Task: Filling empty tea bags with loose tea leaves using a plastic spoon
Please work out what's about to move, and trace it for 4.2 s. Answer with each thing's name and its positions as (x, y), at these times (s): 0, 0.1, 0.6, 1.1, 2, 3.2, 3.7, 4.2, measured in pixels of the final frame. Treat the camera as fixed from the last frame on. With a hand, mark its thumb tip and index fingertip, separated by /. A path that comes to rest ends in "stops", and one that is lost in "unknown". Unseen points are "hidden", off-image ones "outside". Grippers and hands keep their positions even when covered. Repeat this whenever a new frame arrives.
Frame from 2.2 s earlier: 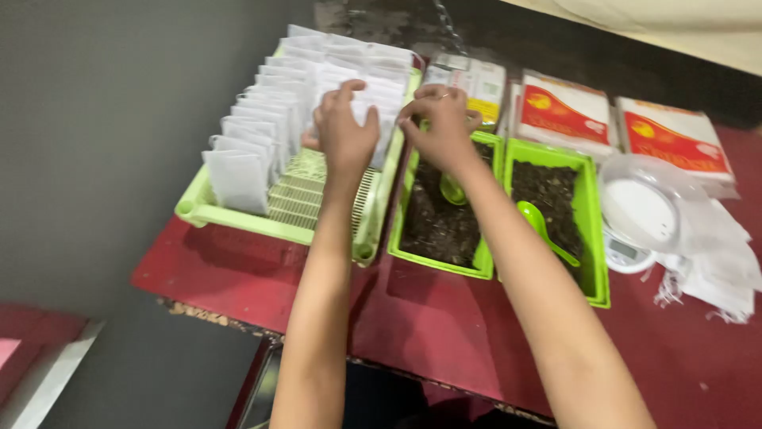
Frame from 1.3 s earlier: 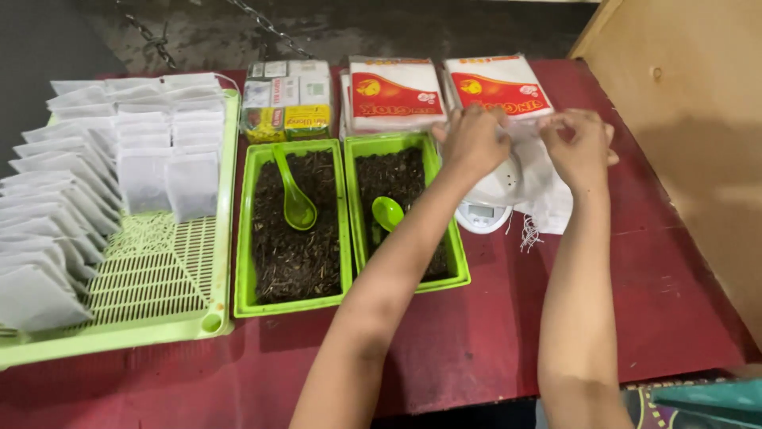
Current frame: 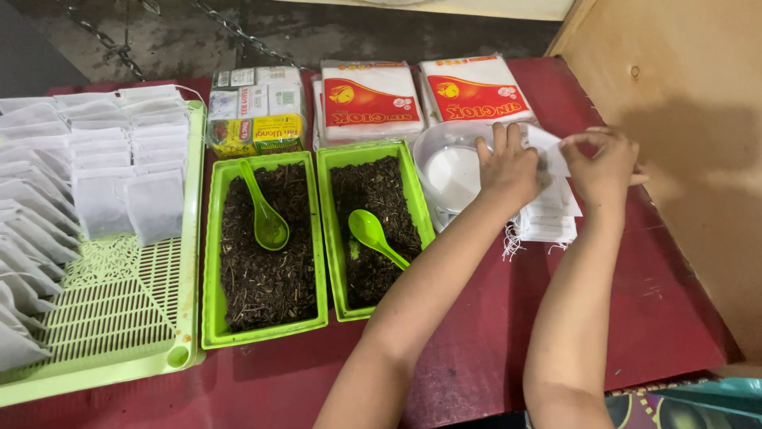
white drawstring tea bag: (547, 148) (554, 140) (489, 120) (345, 152) (324, 193) (332, 191) (324, 185) (320, 189)
left hand: (550, 178)/(534, 161) (550, 173)/(539, 159) (494, 131)/(487, 132) (339, 154)/(342, 154) (290, 209)/(283, 177) (313, 187)/(309, 187) (307, 187)/(308, 194) (281, 186)/(279, 192)
right hand: (565, 143)/(566, 141) (573, 136)/(576, 130) (514, 122)/(509, 118) (355, 157)/(348, 144) (349, 167)/(356, 165) (347, 150)/(340, 160) (345, 186)/(325, 174) (353, 165)/(358, 166)

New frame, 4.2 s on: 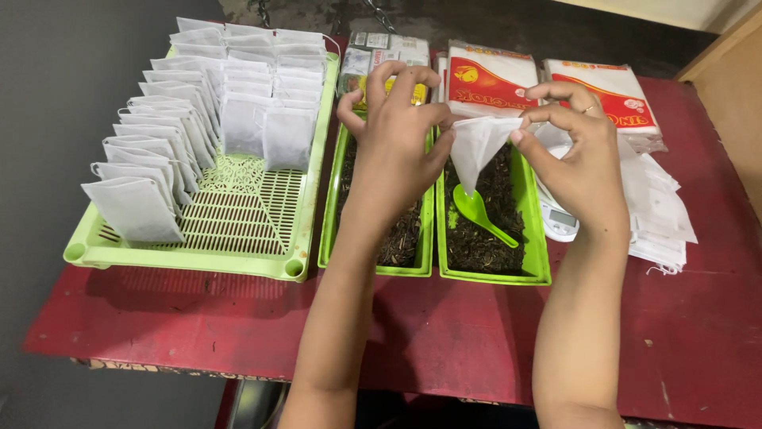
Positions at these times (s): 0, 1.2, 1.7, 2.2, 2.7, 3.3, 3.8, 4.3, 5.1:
white drawstring tea bag: (479, 145) (490, 142) (507, 130) (487, 144) (460, 147) (448, 149) (449, 148) (449, 151) (452, 156)
bright green plastic spoon: (480, 214) (480, 214) (480, 214) (480, 214) (480, 214) (479, 212) (473, 190) (506, 143) (495, 229)
left hand: (446, 134)/(444, 139) (510, 172)/(488, 132) (474, 208)/(465, 164) (473, 182)/(469, 151) (440, 167)/(446, 143) (420, 163)/(424, 151) (425, 163)/(424, 153) (421, 160)/(423, 159) (419, 171)/(425, 166)
right hand: (515, 130)/(518, 132) (507, 125)/(508, 120) (529, 113)/(532, 109) (497, 153)/(497, 132) (511, 177)/(506, 127) (501, 246)/(520, 240) (502, 174)/(505, 168) (522, 143)/(528, 141) (518, 223)/(508, 218)

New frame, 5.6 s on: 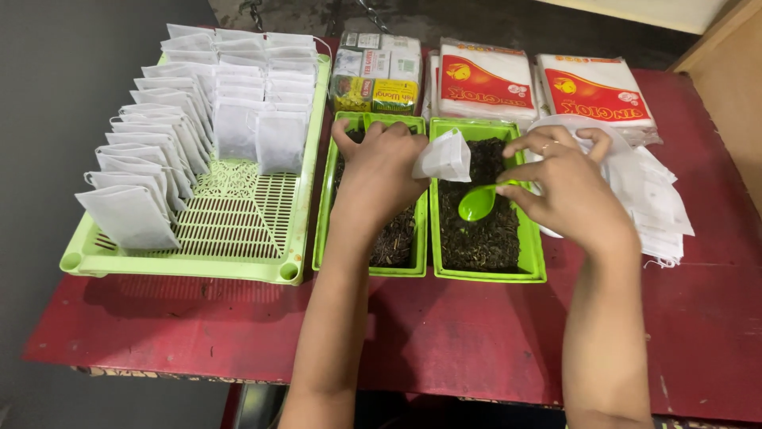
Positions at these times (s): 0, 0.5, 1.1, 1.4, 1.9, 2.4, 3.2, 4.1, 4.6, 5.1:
bright green plastic spoon: (485, 199) (470, 241) (484, 234) (472, 237) (500, 165) (506, 210) (498, 203) (507, 236) (501, 169) (474, 234)
right hand: (499, 195)/(499, 189) (481, 229)/(481, 231) (508, 222)/(500, 223) (481, 221)/(485, 217) (513, 162)/(515, 159) (508, 204)/(514, 206) (504, 188)/(506, 183) (505, 198)/(516, 203) (512, 144)/(520, 142) (486, 232)/(480, 225)

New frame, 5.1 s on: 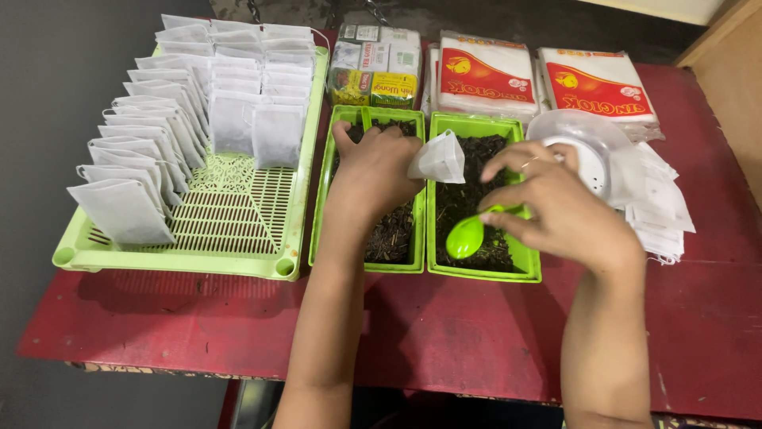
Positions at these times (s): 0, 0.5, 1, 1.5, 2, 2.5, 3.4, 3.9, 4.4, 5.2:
bright green plastic spoon: (473, 230) (473, 190) (463, 214) (458, 235) (460, 235) (471, 171) (501, 146) (488, 139) (492, 162) (512, 159)
right hand: (485, 227)/(479, 220) (490, 180)/(495, 175) (471, 198)/(479, 196) (461, 213)/(464, 208) (471, 215)/(471, 211) (491, 160)/(496, 154) (519, 139)/(524, 133) (506, 141)/(512, 136) (506, 152)/(512, 149) (542, 134)/(545, 134)

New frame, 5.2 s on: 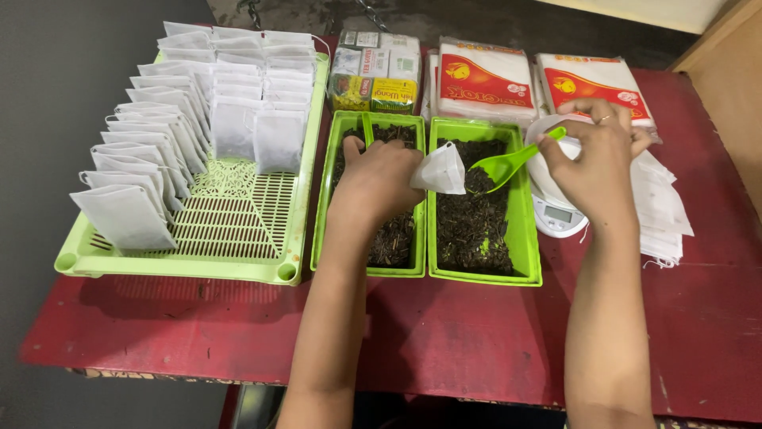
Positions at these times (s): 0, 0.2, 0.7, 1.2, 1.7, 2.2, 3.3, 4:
white drawstring tea bag: (439, 170) (440, 171) (448, 177) (450, 177) (444, 168) (439, 165) (486, 145) (493, 133)
bright green plastic spoon: (510, 163) (525, 159) (532, 154) (519, 145) (532, 124) (496, 172) (492, 188) (492, 188)
left hand: (410, 188)/(414, 188) (410, 188)/(415, 191) (421, 195)/(425, 188) (441, 204)/(429, 185) (440, 195)/(422, 181) (434, 191)/(415, 180) (473, 199)/(450, 145) (477, 179)/(464, 163)
right hand: (539, 139)/(542, 139) (565, 131)/(576, 147) (582, 126)/(588, 136) (560, 135)/(555, 135) (584, 141)/(584, 127) (518, 147)/(526, 144) (522, 139)/(527, 137) (500, 172)/(501, 140)

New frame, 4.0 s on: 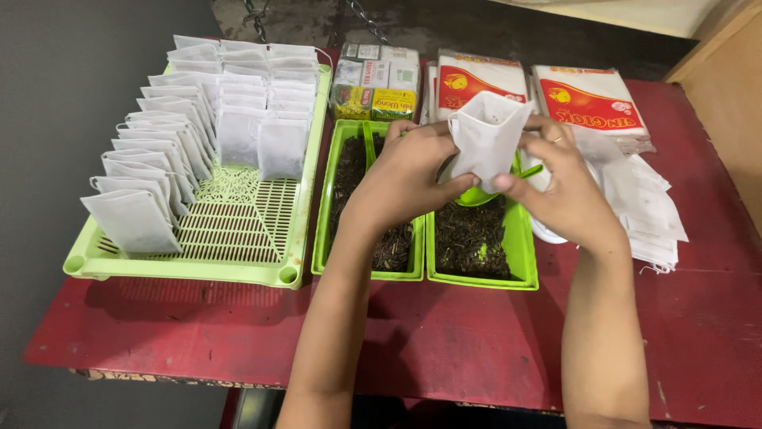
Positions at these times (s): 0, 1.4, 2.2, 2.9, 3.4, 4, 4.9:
white drawstring tea bag: (487, 141) (498, 122) (499, 124) (504, 136) (498, 143) (497, 164) (490, 180)
left hand: (472, 185)/(460, 169) (475, 180)/(451, 175) (471, 184)/(451, 175) (479, 181)/(457, 177) (476, 164)/(458, 174) (495, 180)/(478, 162) (482, 170)/(484, 159)
right hand: (495, 178)/(495, 147) (482, 188)/(480, 170) (490, 175)/(493, 159) (492, 164)/(494, 164) (487, 179)/(490, 170) (491, 169)/(502, 164) (487, 170)/(497, 157)

